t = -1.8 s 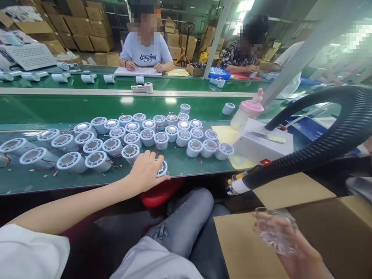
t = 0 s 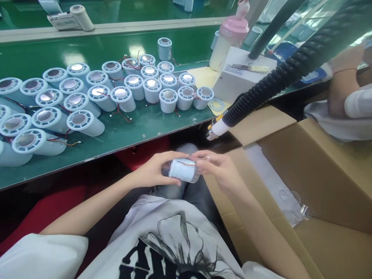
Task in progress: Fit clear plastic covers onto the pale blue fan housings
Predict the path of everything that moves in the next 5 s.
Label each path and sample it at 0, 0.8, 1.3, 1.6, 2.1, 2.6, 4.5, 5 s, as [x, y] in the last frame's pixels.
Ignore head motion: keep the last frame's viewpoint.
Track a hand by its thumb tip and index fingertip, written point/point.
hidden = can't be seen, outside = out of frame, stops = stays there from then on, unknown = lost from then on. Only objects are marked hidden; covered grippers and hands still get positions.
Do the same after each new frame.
pale blue fan housing: [182, 170] [180, 172] [182, 176] [183, 177] [183, 178] [183, 180] hidden [203, 36]
clear plastic cover: [188, 170] [187, 172] [189, 177] [189, 177] [189, 179] [190, 180] hidden [203, 38]
left hand: [182, 186]/[189, 157] [177, 189]/[186, 154] [175, 200]/[189, 158] [174, 201]/[189, 159] [174, 201]/[191, 161] [172, 204]/[190, 162] unknown
right hand: [195, 160]/[196, 168] [192, 188]/[190, 167] [194, 191]/[193, 167] [195, 186]/[194, 166] [196, 169]/[192, 168] [197, 160]/[190, 183] [288, 192]/[289, 191] unknown

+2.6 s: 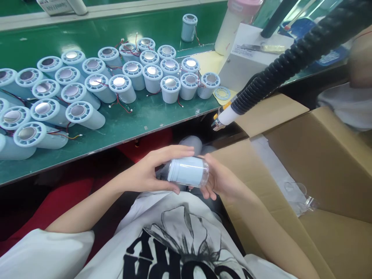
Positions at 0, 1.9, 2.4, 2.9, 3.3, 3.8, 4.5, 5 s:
pale blue fan housing: [187, 172] hidden [209, 8] [209, 8] [209, 8] [209, 8] [209, 8] hidden
clear plastic cover: [194, 172] hidden [208, 10] [208, 10] [208, 10] [208, 10] [208, 10] hidden
pale blue fan housing: [85, 115] [85, 115] [85, 115] [107, 133] [161, 163] [166, 167] [172, 158] [179, 162]
clear plastic cover: hidden hidden hidden [215, 167] [182, 149] [186, 152] [183, 160] [186, 165]
right hand: [202, 151]/[194, 175] [294, 183]/[295, 182] unknown

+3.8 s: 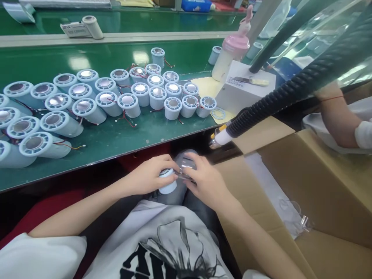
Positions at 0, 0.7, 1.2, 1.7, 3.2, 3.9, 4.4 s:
pale blue fan housing: [167, 181] [173, 173] [179, 177] [181, 178] [192, 182] [188, 184] [187, 186]
clear plastic cover: [185, 167] [183, 174] [187, 179] [188, 179] [194, 183] [192, 185] [192, 187]
left hand: [178, 175]/[180, 176] [181, 187]/[182, 162] [179, 195]/[190, 167] [177, 191]/[187, 161] [189, 205]/[205, 165] [182, 209]/[200, 168] [179, 211]/[200, 170]
right hand: [189, 176]/[182, 172] [187, 175]/[183, 178] [199, 175]/[200, 183] [191, 195]/[189, 174] [206, 203]/[209, 177] [208, 187]/[203, 174] [209, 173]/[200, 182]

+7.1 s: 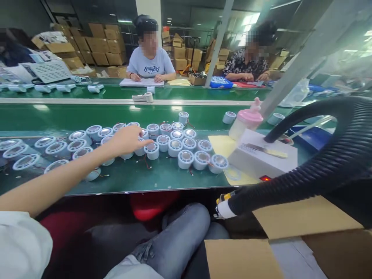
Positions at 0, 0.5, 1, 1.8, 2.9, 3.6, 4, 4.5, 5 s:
pale blue fan housing: [152, 150] [148, 162] [155, 209] [179, 242] [184, 253] [186, 257] [186, 261] [186, 260] [187, 252]
clear plastic cover: hidden hidden [194, 239] [193, 242] [196, 253] [197, 258] [196, 264] [196, 264] [195, 256]
left hand: [154, 140]/[142, 137] [140, 164]/[158, 166] [162, 185]/[165, 203] [177, 275]/[192, 230] outside/[196, 232] outside/[196, 238] outside/[196, 243] outside/[195, 247] outside/[197, 234]

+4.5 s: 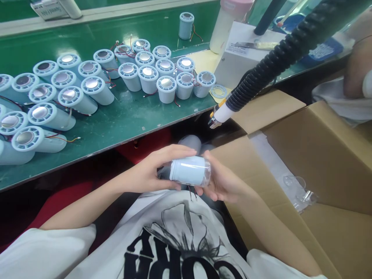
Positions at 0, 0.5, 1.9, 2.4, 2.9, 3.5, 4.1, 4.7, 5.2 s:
pale blue fan housing: [188, 170] [187, 167] [204, 11] [204, 11] [204, 11] [204, 11] [204, 11] hidden hidden
clear plastic cover: [195, 171] [194, 168] [204, 14] [204, 14] [204, 14] [204, 14] [204, 14] hidden hidden
pale blue fan housing: [97, 90] [97, 90] hidden [94, 96] [120, 113] [166, 166] [178, 157] [185, 160] [187, 163]
clear plastic cover: hidden hidden hidden hidden [248, 149] [186, 148] [188, 158] [193, 161] [195, 165]
left hand: [178, 192]/[196, 154] [183, 182]/[194, 146] unknown
right hand: [200, 147]/[195, 187] [200, 178]/[195, 162] unknown

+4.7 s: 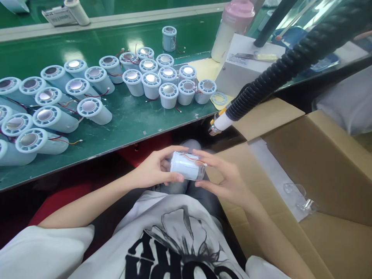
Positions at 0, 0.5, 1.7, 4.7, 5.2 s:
pale blue fan housing: [185, 166] [187, 169] [188, 174] [207, 24] [207, 24]
clear plastic cover: [194, 167] [194, 171] [195, 175] [206, 28] [206, 28]
pale blue fan housing: [94, 111] [94, 111] [94, 111] hidden [100, 117]
left hand: [186, 181]/[189, 151] [186, 187]/[193, 151] [178, 196]/[198, 156] [94, 43]/[71, 66] [108, 121]/[98, 113]
right hand: [196, 182]/[193, 160] [197, 187]/[196, 158] [204, 166]/[198, 165] unknown

